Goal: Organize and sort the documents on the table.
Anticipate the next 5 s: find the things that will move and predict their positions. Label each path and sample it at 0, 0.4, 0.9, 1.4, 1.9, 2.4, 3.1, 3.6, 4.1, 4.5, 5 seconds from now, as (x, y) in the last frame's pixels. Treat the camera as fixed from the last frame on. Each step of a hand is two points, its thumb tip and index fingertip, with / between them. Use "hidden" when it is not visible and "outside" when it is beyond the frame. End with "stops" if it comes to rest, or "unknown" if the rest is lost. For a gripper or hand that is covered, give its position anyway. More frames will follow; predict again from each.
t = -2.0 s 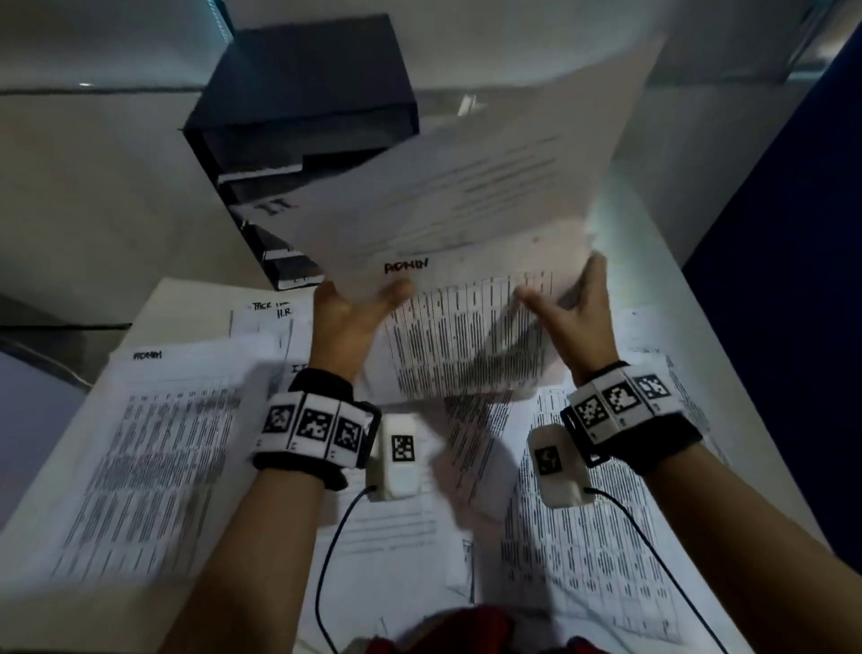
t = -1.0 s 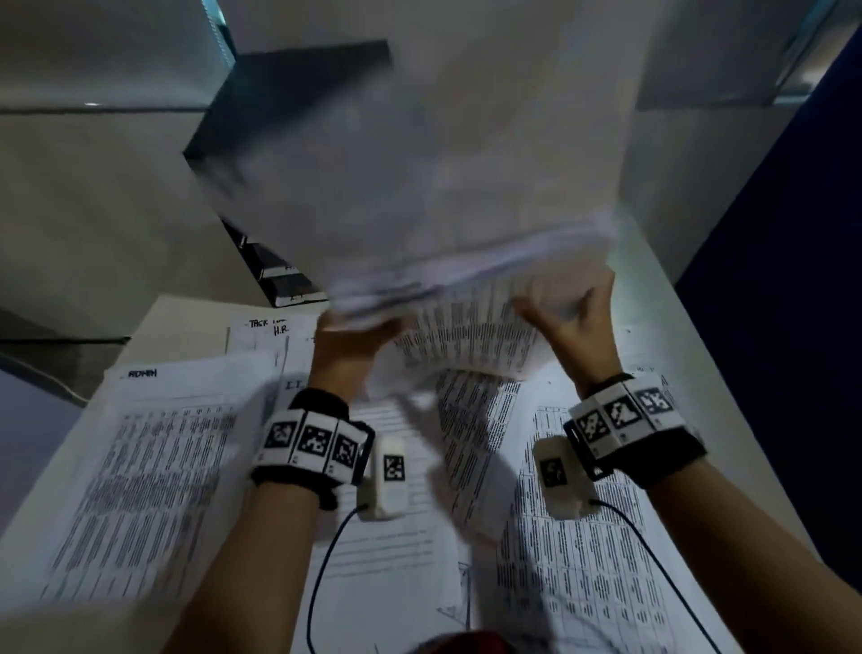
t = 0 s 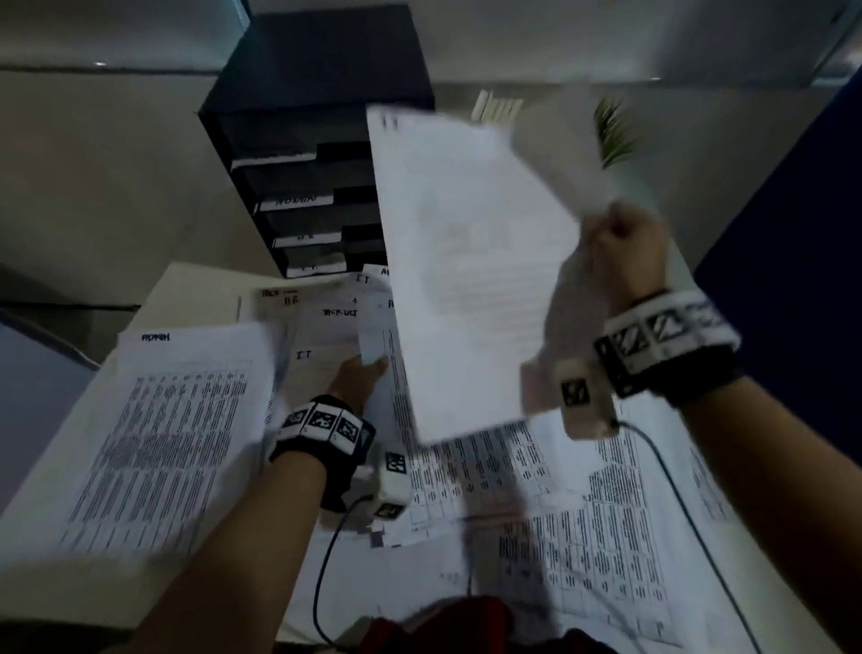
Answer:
paper stack with I.T. letter: (471, 324) (470, 404) (484, 209) (447, 294) (218, 321) (193, 428) (164, 427) stops
paper stack with I.T., H.R. and ADMIN sheets: hidden hidden hidden hidden hidden (365, 445) (350, 456) (473, 406) (408, 382) (411, 253) (500, 422)
left hand: (383, 358)/(382, 369) (406, 385)/(400, 362) (360, 180)/(306, 156) (387, 329)/(374, 316) (97, 276)/(106, 294) (118, 407)/(102, 385) (336, 401)/(321, 381) (362, 372)/(295, 368) (364, 372)/(352, 369) (333, 228)/(299, 215) (434, 377)/(424, 367)
right hand: (588, 224)/(583, 241) (549, 371)/(544, 362) (603, 230)/(626, 193) (511, 344)/(519, 303) (295, 360)/(304, 347) (238, 456)/(264, 416) (403, 434)/(435, 425) (532, 400)/(551, 407) (456, 373)/(504, 316) (575, 428)/(670, 431) (625, 418)/(688, 442)

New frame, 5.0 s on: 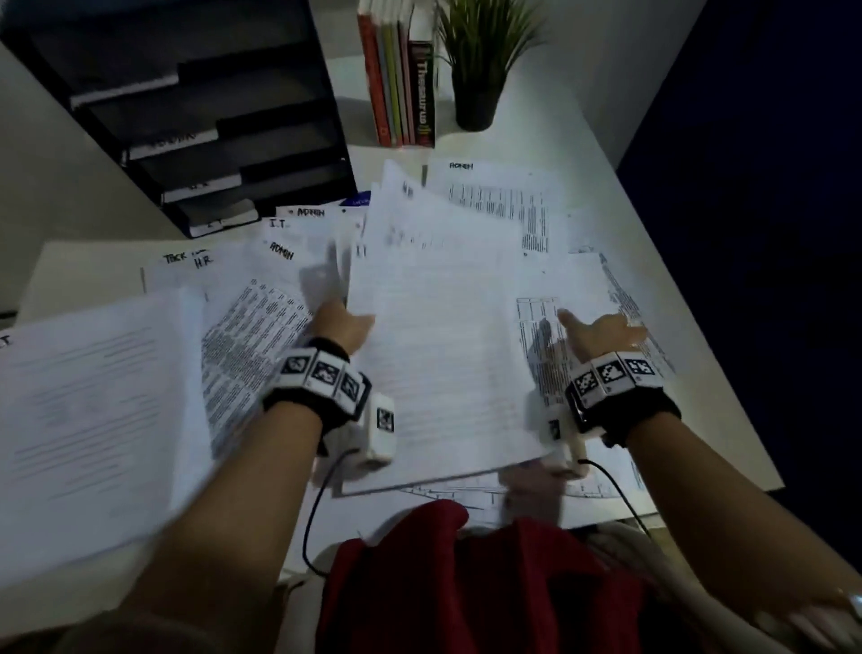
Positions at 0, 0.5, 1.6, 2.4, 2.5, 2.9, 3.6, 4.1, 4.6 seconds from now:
paper stack with I.T., H.R. and ADMIN sheets: (444, 344) (436, 370) (446, 343) (468, 336) (466, 334) (455, 339) (539, 72) (449, 253) (394, 239)
left hand: (372, 313)/(361, 306) (395, 341)/(362, 317) (387, 314)/(365, 311) (400, 304)/(368, 308) (414, 341)/(389, 333) (409, 346)/(395, 327) (410, 198)/(386, 190) (378, 237)/(368, 188) (300, 212)/(274, 180)
right hand: (560, 316)/(618, 327) (466, 341)/(454, 329) (604, 32)/(592, 44) (564, 330)/(633, 334) (540, 314)/(586, 328) (477, 313)/(523, 300) (619, 126)/(632, 116) (500, 221)/(544, 185) (491, 212)/(519, 164)

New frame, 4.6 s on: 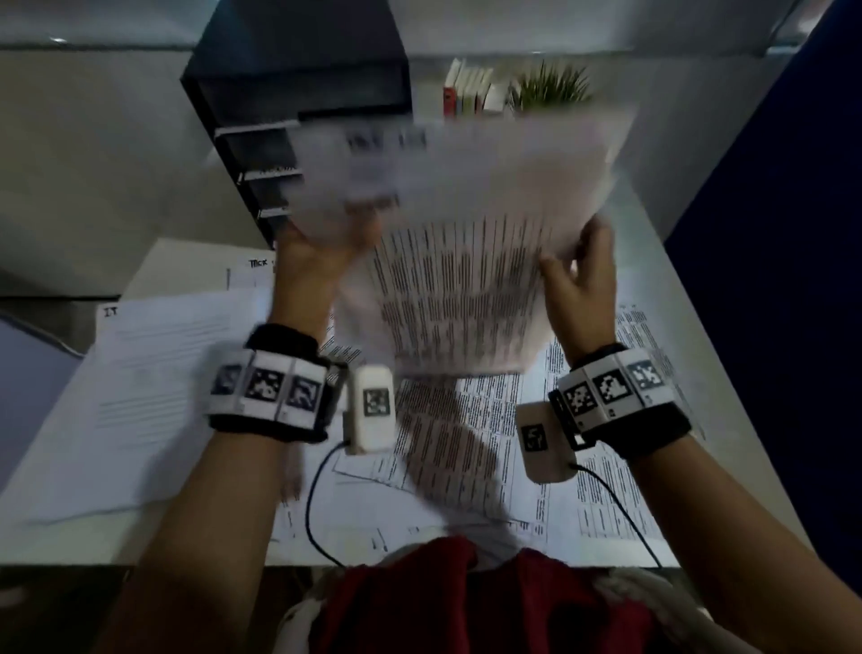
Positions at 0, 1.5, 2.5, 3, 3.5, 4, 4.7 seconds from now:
paper stack with I.T., H.R. and ADMIN sheets: (458, 256) (152, 397) stops
paper stack with ADMIN table sheet: hidden (418, 399) (460, 391) (383, 330) (386, 323) (406, 285) (399, 328)
left hand: (386, 227)/(368, 202) (74, 360)/(57, 355) (426, 368)/(415, 350) (313, 276)/(324, 281) (328, 268)/(331, 263) (318, 252)/(330, 256) (354, 287)/(343, 296)
right hand: (540, 250)/(570, 214) (231, 417)/(251, 386) (490, 373)/(551, 367) (448, 331)/(451, 333) (449, 337)/(458, 340) (468, 293)/(483, 278) (438, 322)/(462, 282)

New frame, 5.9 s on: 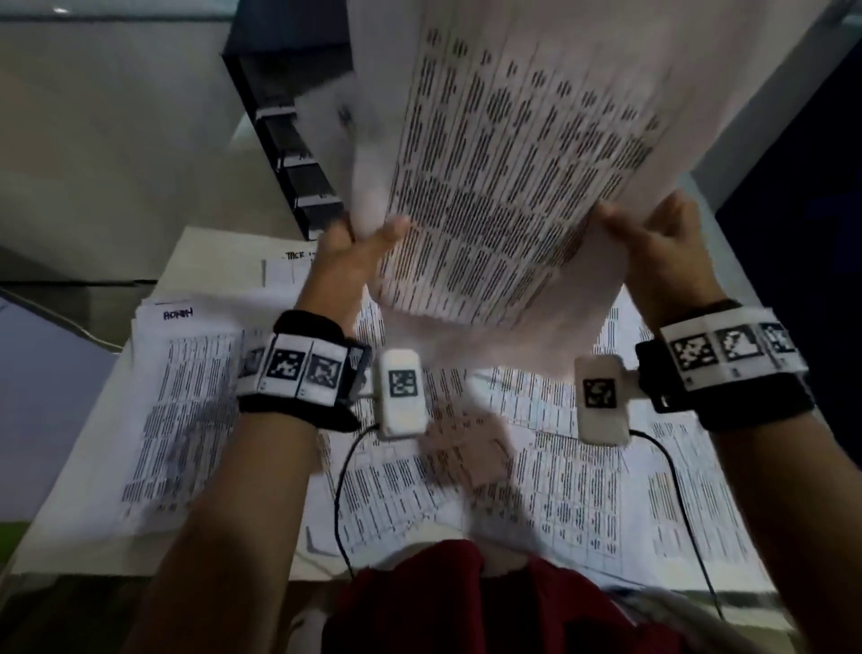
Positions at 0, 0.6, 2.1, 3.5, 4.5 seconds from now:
paper stack with ADMIN table sheet: (519, 175) (496, 271) (188, 414) stops
paper stack with H.R. table sheet: hidden hidden (377, 359) (430, 331) (495, 267)
left hand: (411, 215)/(399, 211) (412, 272)/(409, 260) (307, 276)/(298, 263) (355, 280)/(340, 266) (432, 170)/(421, 189)
right hand: (588, 196)/(602, 167) (563, 287)/(582, 254) (386, 326)/(398, 308) (523, 240)/(512, 205) (591, 373)/(633, 339)

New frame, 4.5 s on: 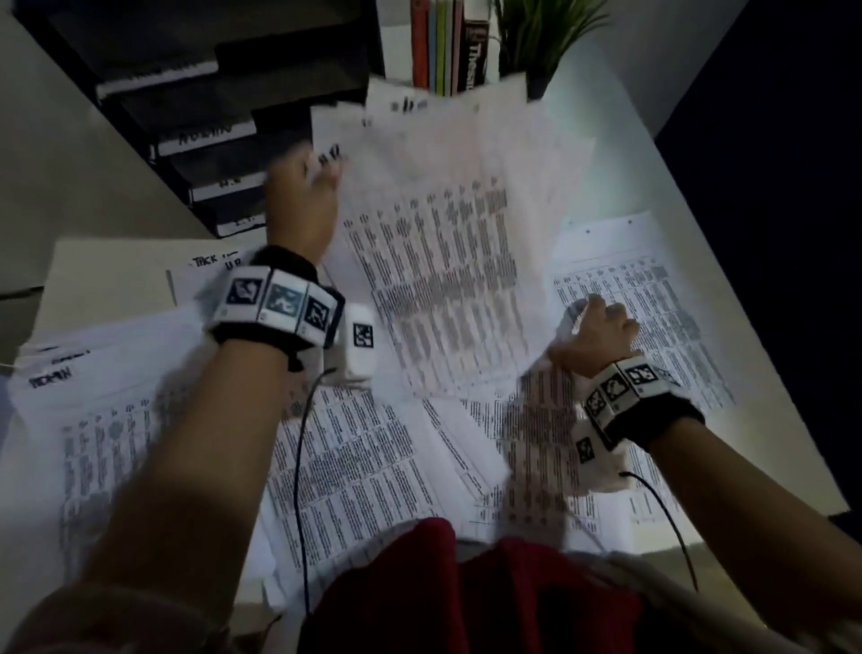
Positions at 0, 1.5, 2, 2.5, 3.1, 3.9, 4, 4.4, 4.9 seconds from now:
paper stack with H.R. table sheet: (438, 256) (523, 349) (592, 195) (677, 114) (585, 186) (496, 316) (488, 305) (594, 82) (500, 224)
left hand: (344, 152)/(337, 172) (496, 342)/(402, 273) (490, 298)/(428, 276) (450, 83)/(441, 96) (429, 173)/(387, 140) (450, 328)/(421, 338) (439, 320)/(415, 308) (422, 136)/(372, 87) (399, 164)/(401, 169)
right hand: (552, 347)/(590, 304) (570, 312)/(597, 311) (693, 153)/(720, 202) outside (699, 120)/(717, 129) (551, 351)/(555, 341) (560, 332)/(562, 327) (657, 175)/(719, 97) (614, 197)/(623, 162)

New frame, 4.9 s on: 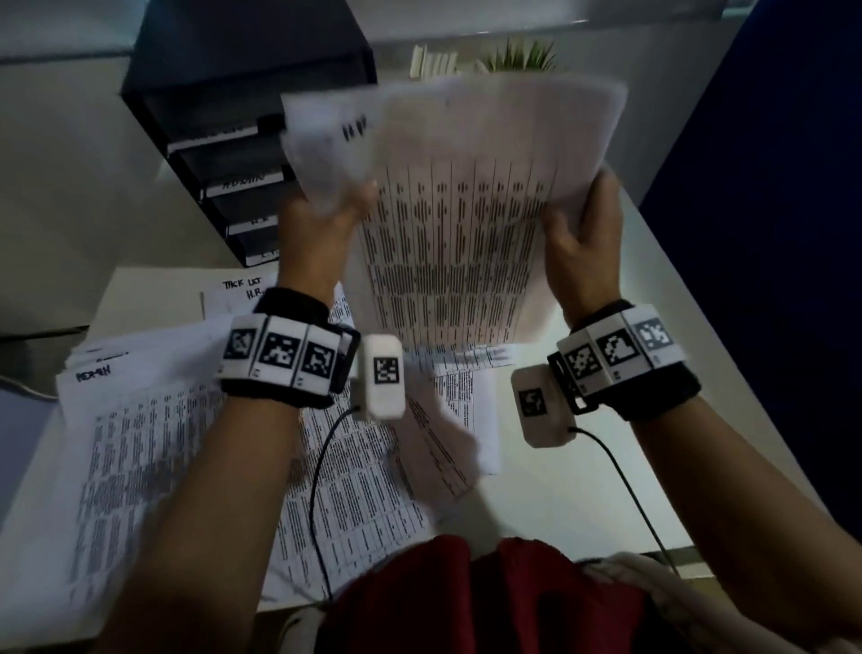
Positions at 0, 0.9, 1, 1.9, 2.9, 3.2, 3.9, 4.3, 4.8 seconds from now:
paper stack with H.R. table sheet: (451, 222) (227, 244) (187, 301) (175, 447) (139, 434) stops
paper stack with TASK LIST sheet: (350, 479) (350, 479) (350, 479) (354, 440) (399, 345) (372, 356) (428, 354) (407, 359) (378, 192)
left hand: (381, 184)/(380, 185) (103, 215)/(129, 208) (49, 270)/(74, 272) (192, 391)/(161, 364) (274, 307)/(210, 304) (276, 315)/(246, 306) (355, 236)/(343, 247) (373, 327)/(354, 323) (309, 142)/(264, 138)
right hand: (554, 213)/(560, 186) (331, 295)/(348, 300) (281, 342)/(302, 348) (366, 380)/(419, 359) (443, 306)/(478, 304) (413, 325)/(469, 314) (466, 332)/(537, 336) (441, 333)/(471, 325) (474, 185)/(500, 172)

